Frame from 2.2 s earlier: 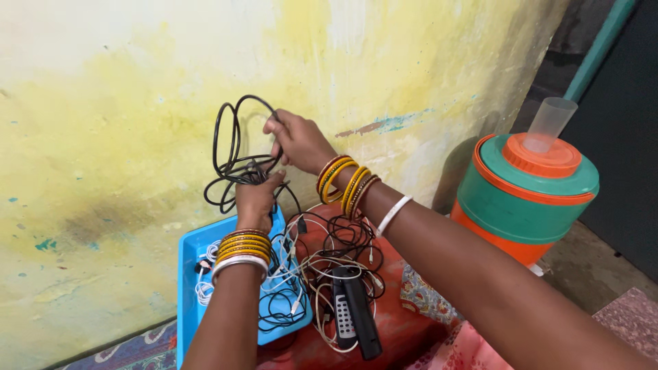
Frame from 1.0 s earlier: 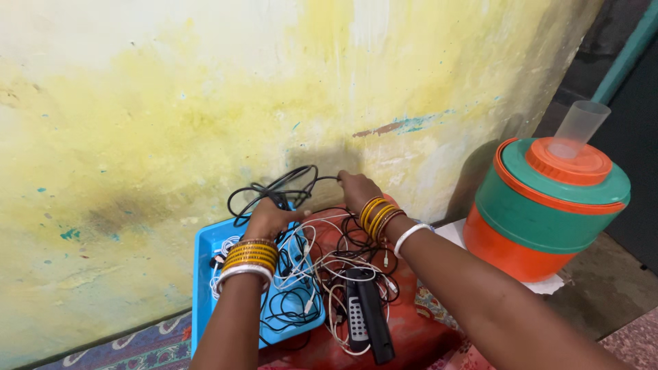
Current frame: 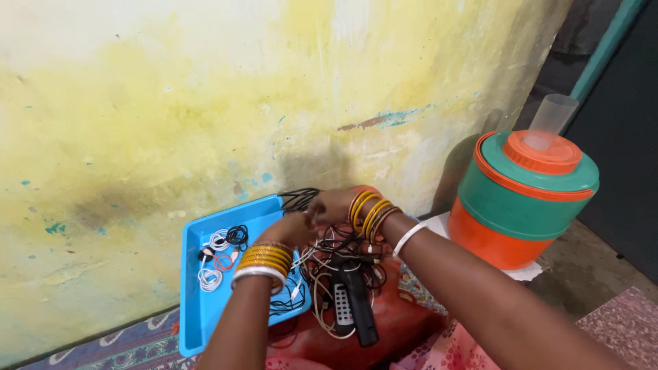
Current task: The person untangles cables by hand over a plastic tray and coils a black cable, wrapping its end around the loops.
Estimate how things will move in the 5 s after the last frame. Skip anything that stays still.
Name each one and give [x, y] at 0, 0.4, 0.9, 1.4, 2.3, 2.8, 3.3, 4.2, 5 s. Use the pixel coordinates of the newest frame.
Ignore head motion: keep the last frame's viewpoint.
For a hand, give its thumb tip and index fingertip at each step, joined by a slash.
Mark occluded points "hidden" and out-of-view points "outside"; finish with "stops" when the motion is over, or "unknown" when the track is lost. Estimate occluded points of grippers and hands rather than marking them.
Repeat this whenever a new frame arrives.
thick black cable: [300, 200] [321, 208] [297, 181] [291, 156] [287, 174] [297, 154] [288, 147] [275, 156] [253, 172]
left hand: [315, 235]/[318, 219] [334, 255]/[335, 238] [307, 183]/[298, 181] [283, 153]/[292, 162] [270, 132]/[282, 145] [298, 161]/[309, 173] [269, 129]/[285, 141] [266, 139]/[287, 154] [229, 135]/[247, 134]
right hand: [314, 221]/[309, 220] [344, 263]/[333, 240] [304, 171]/[306, 173] [299, 152]/[297, 171] [297, 179]/[288, 188] [294, 117]/[288, 125] [287, 177]/[291, 192] [279, 160]/[278, 170] [259, 186]/[262, 197]

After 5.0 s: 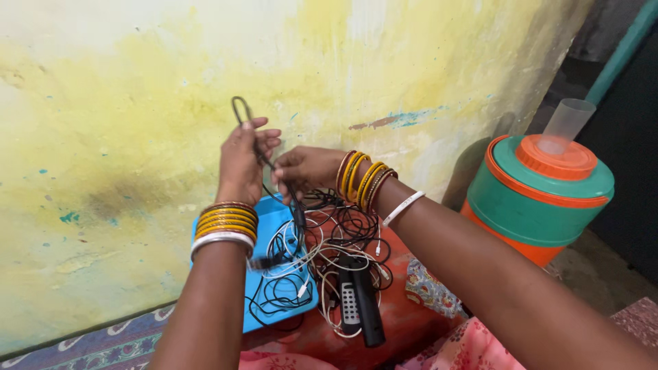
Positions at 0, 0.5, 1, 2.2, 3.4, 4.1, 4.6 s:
thick black cable: [267, 162] [304, 151] [273, 147] [280, 178] [271, 176] [280, 169] [281, 170]
left hand: [246, 125]/[263, 125] [298, 192]/[294, 199] [266, 142]/[272, 152] [270, 154]/[279, 144] [264, 184]/[272, 184] [267, 157]/[280, 167] [263, 160]/[275, 172]
right hand: [273, 176]/[276, 187] [306, 124]/[300, 132] [266, 148]/[261, 131] [282, 162]/[273, 155] [280, 161]/[281, 161] [290, 160]/[286, 166] [291, 175]/[290, 183]

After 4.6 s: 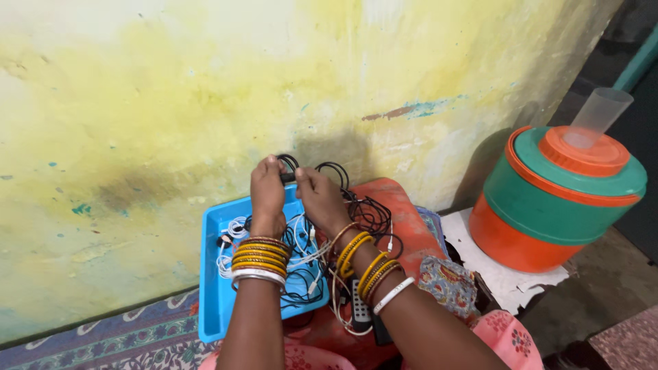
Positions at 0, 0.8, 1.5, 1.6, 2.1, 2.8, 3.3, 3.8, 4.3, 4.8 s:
thick black cable: [289, 168] [301, 197] [295, 182] [291, 175] [286, 175] [297, 178] [293, 169] [286, 161] [286, 163] [276, 156]
left hand: [271, 157]/[283, 169] [290, 196]/[304, 197] [283, 178]/[292, 190] [276, 169]/[286, 181] [269, 170]/[281, 179] [281, 173]/[297, 188] [283, 156]/[291, 166] [272, 148]/[281, 162] [268, 144]/[275, 161] [253, 139]/[264, 155]
right hand: [299, 174]/[298, 182] [307, 185]/[307, 187] [299, 173]/[297, 170] [301, 169]/[300, 171] [302, 177]/[292, 168] [304, 177]/[303, 168] [300, 162]/[288, 149] [297, 151]/[280, 142] [285, 144]/[278, 145] [287, 146]/[279, 140]

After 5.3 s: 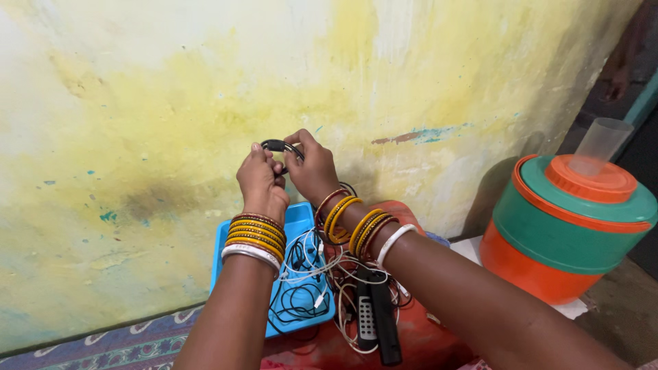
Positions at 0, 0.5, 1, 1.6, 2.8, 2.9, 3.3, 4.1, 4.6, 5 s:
thick black cable: [281, 152] [267, 146] [277, 151] [285, 165] [289, 189] [290, 189] [292, 192] [281, 186] [296, 185] [278, 191]
left hand: [254, 144]/[266, 152] [246, 139]/[260, 148] [265, 146]/[272, 149] [280, 142]/[290, 153] [279, 172]/[286, 183] [280, 173]/[287, 185] [285, 174]/[292, 189] [270, 161]/[274, 183] [285, 162]/[286, 183] [266, 169]/[269, 190]
right hand: [289, 151]/[288, 144] [277, 148]/[282, 150] [287, 145]/[292, 143] [287, 149]/[288, 143] [288, 166]/[290, 165] [289, 166]/[292, 166] [290, 165]/[295, 162] [292, 168]/[287, 179] [290, 187]/[298, 190] [291, 158]/[283, 168]

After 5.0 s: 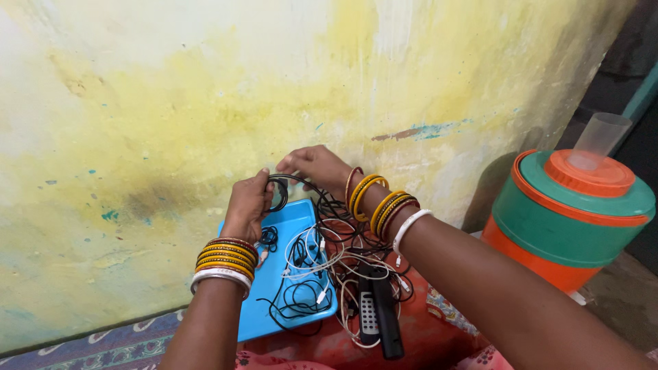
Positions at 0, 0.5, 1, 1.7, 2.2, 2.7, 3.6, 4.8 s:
thick black cable: [279, 190] [278, 186] [274, 173] [270, 138] [275, 151] [269, 154] [256, 145] [281, 170]
left hand: [266, 169]/[270, 190] [262, 163]/[266, 174] [258, 160]/[263, 168] [252, 116]/[259, 129] [264, 135]/[270, 139] [262, 129]/[265, 137] [238, 135]/[247, 138] [276, 143]/[282, 160]
right hand: [291, 157]/[284, 167] [280, 168]/[282, 169] [279, 171]/[290, 173] [273, 129]/[283, 124] [279, 135]/[282, 127] [274, 138]/[272, 130] [261, 144]/[272, 161] [287, 143]/[286, 140]

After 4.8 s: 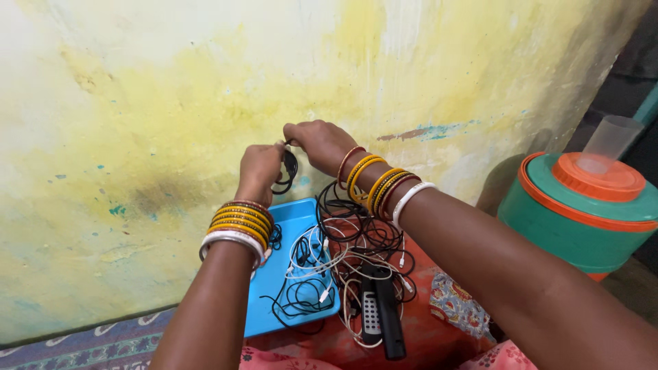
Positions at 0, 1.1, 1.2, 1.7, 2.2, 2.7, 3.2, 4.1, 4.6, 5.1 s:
thick black cable: [287, 169] [302, 160] [309, 156] [311, 148] [278, 153] [283, 159] [281, 154] [290, 169] [282, 168] [289, 168]
left hand: [282, 142]/[288, 158] [286, 136]/[292, 150] [295, 132]/[296, 148] [286, 114]/[297, 132] [253, 134]/[266, 154] [262, 135]/[275, 156] [257, 138]/[272, 157] [260, 150]/[274, 159] [253, 154]/[269, 162] [266, 154]/[280, 168]
right hand: [293, 141]/[292, 139] [301, 142]/[300, 150] [306, 139]/[311, 145] [308, 173]/[308, 176] [310, 124]/[297, 150] [304, 158]/[305, 158] [291, 161]/[294, 169] [295, 168]/[288, 176] [281, 172]/[289, 184] [296, 175]/[302, 189]

